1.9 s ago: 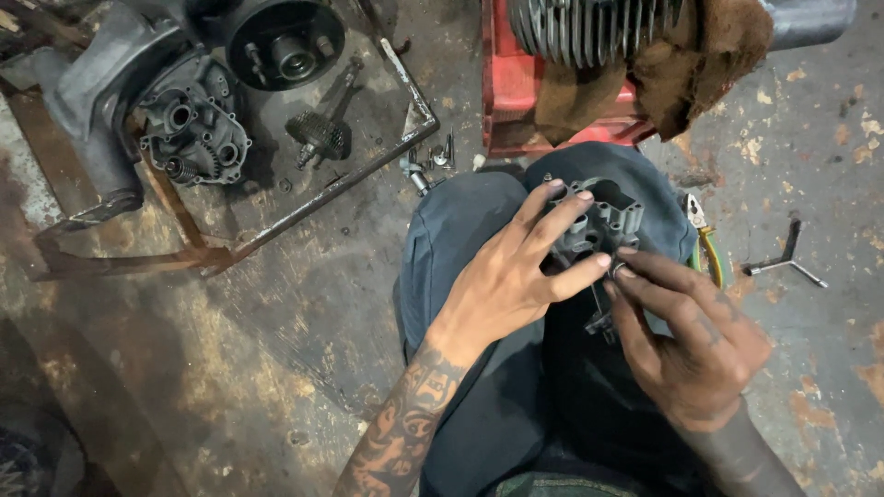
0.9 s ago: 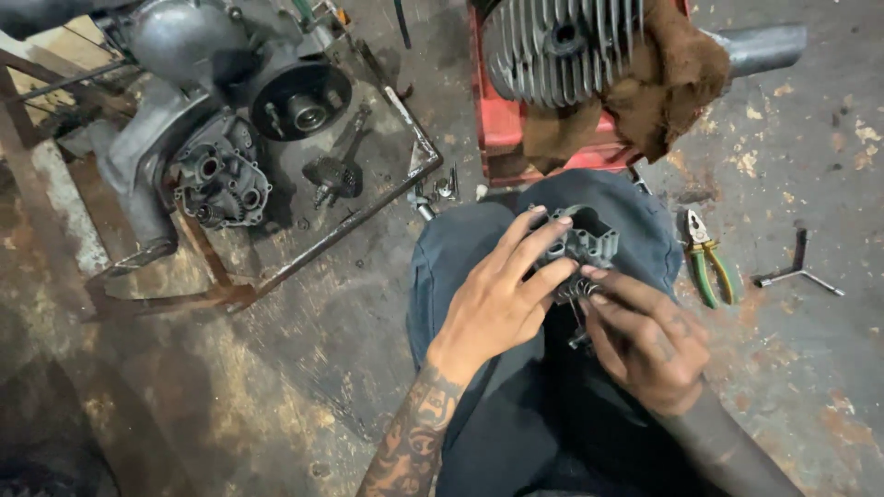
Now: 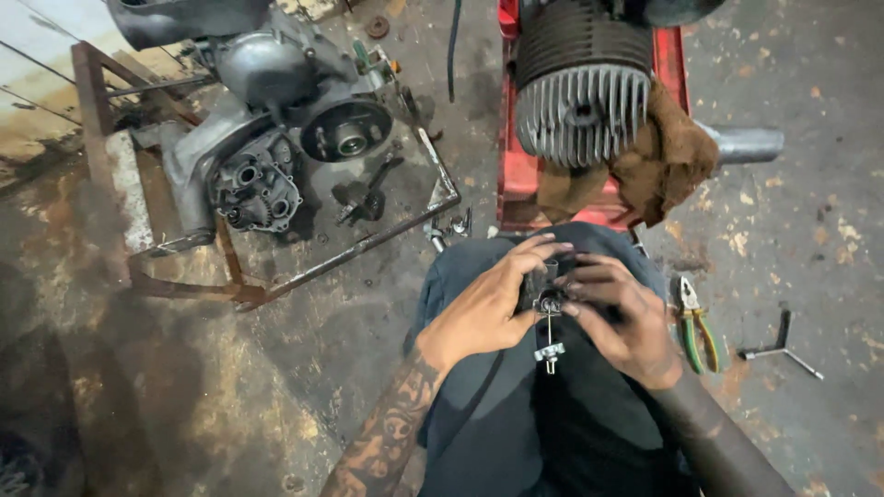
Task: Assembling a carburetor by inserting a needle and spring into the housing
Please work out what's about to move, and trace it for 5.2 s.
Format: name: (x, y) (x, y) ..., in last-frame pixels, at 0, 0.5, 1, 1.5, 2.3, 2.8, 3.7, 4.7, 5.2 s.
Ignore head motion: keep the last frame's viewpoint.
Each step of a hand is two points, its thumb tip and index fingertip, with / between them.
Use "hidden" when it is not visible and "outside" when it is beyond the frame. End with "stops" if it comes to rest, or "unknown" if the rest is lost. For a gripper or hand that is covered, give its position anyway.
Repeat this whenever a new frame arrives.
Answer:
grey metal carburetor housing: (548, 283) (566, 282) (565, 288) (563, 291) (563, 293) (560, 292) (560, 300) (547, 306) (552, 306)
metal coil spring: (551, 302) (587, 270) (596, 277) (597, 286) (600, 293) (589, 293) (584, 302) (621, 306) (615, 311)
carburetor cap with needle rod: (550, 352) (530, 319) (528, 317) (528, 311) (528, 307) (528, 310) hidden hidden hidden
left hand: (541, 312)/(544, 272) (549, 308)/(560, 254) (546, 306)/(569, 254) (524, 295)/(570, 259) (526, 291)/(573, 268) (526, 297)/(559, 266) (549, 333)/(551, 271) (540, 333)/(542, 274) (536, 339)/(546, 271)
right hand: (571, 299)/(571, 287) (591, 281)/(601, 274) (598, 281)/(612, 277) (604, 294)/(610, 287) (608, 302)/(610, 294) (594, 304)/(603, 297) (588, 313)/(603, 303) (639, 315)/(647, 306) (638, 313)/(643, 307)

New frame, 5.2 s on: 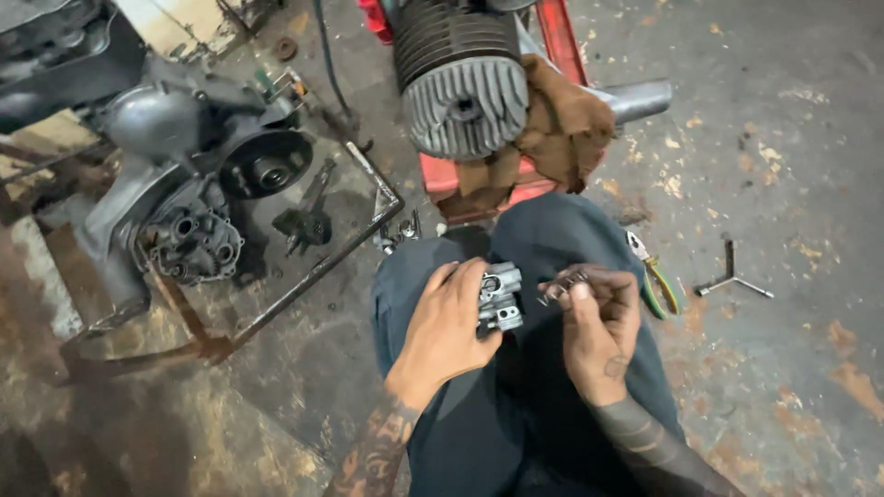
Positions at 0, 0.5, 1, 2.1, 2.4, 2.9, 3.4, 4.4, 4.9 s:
metal coil spring: (562, 287) (529, 290) (523, 292) (515, 296) (515, 294) (524, 294) (524, 305) (550, 289) (555, 288)
carburetor cap with needle rod: hidden hidden (467, 319) (448, 305) (450, 298) (432, 298) (436, 300) (437, 309) (439, 316)
left hand: (495, 331)/(486, 262) (492, 333)/(470, 273) (482, 334)/(468, 302) (450, 314)/(453, 294) (449, 300)/(459, 284) (422, 291)/(441, 278) (448, 313)/(448, 284) (452, 326)/(444, 289) (449, 337)/(448, 294)
right hand: (584, 285)/(588, 278) (537, 295)/(544, 284) (534, 294)/(538, 281) (524, 301)/(527, 286) (523, 300)/(528, 284) (530, 302)/(533, 282) (514, 317)/(525, 295) (559, 290)/(570, 274) (562, 299)/(576, 277)

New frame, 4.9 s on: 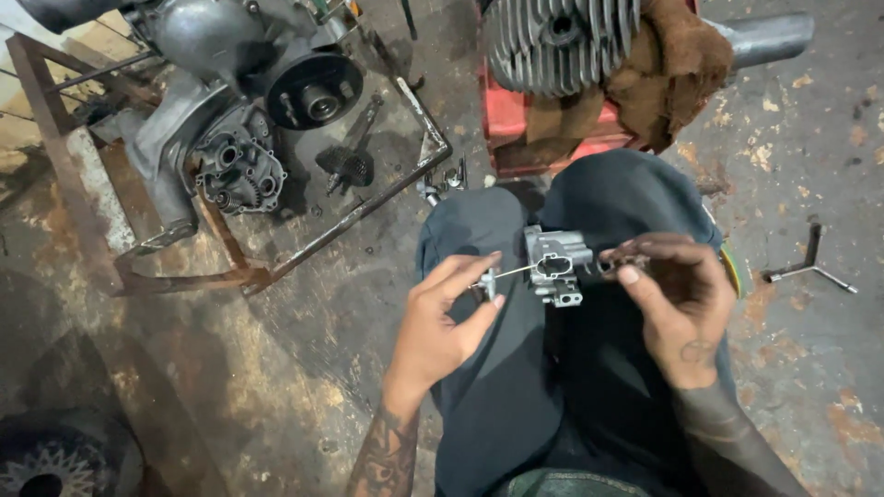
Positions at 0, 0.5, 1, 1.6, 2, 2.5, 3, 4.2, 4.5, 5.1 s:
metal coil spring: (620, 264) (624, 261) (622, 265) (622, 267) (625, 269) (632, 268) (636, 270) (637, 271) (636, 273) (630, 275)
carburetor cap with needle rod: (488, 282) (523, 288) (536, 286) (555, 276) (555, 278) (548, 280) (554, 278) (557, 278) (553, 281) (547, 297)
left hand: (497, 305)/(500, 260) (520, 307)/(536, 264) (537, 305)/(551, 266) (556, 298)/(566, 257) (556, 292)/(562, 256) (546, 297)/(555, 258) (554, 296)/(563, 257) (550, 298)/(565, 254) (548, 301)/(561, 258) (554, 311)/(556, 275)

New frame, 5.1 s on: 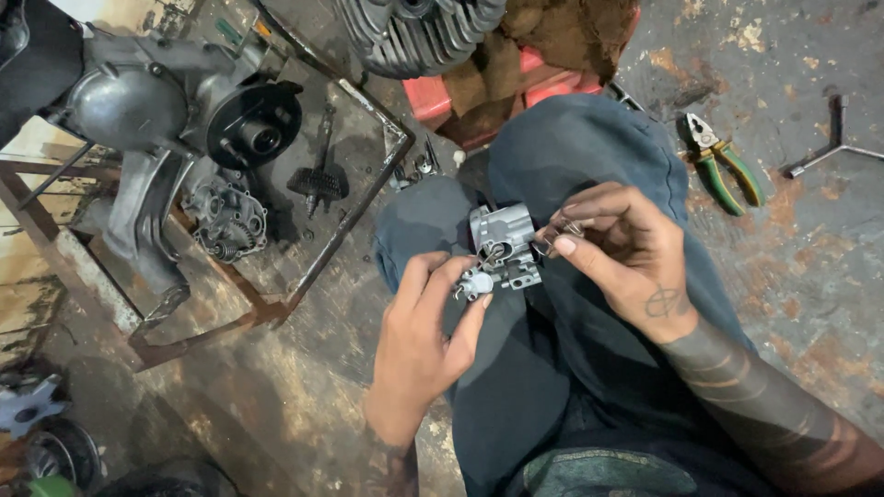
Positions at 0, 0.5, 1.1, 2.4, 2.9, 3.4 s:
metal coil spring: (558, 237) hidden hidden (522, 251) (512, 251) (511, 256)
right hand: (559, 237)/(568, 212) (561, 253)/(527, 257) (484, 267)/(483, 257) (536, 273)/(555, 243) (525, 266)/(520, 238) (513, 280)/(532, 254)

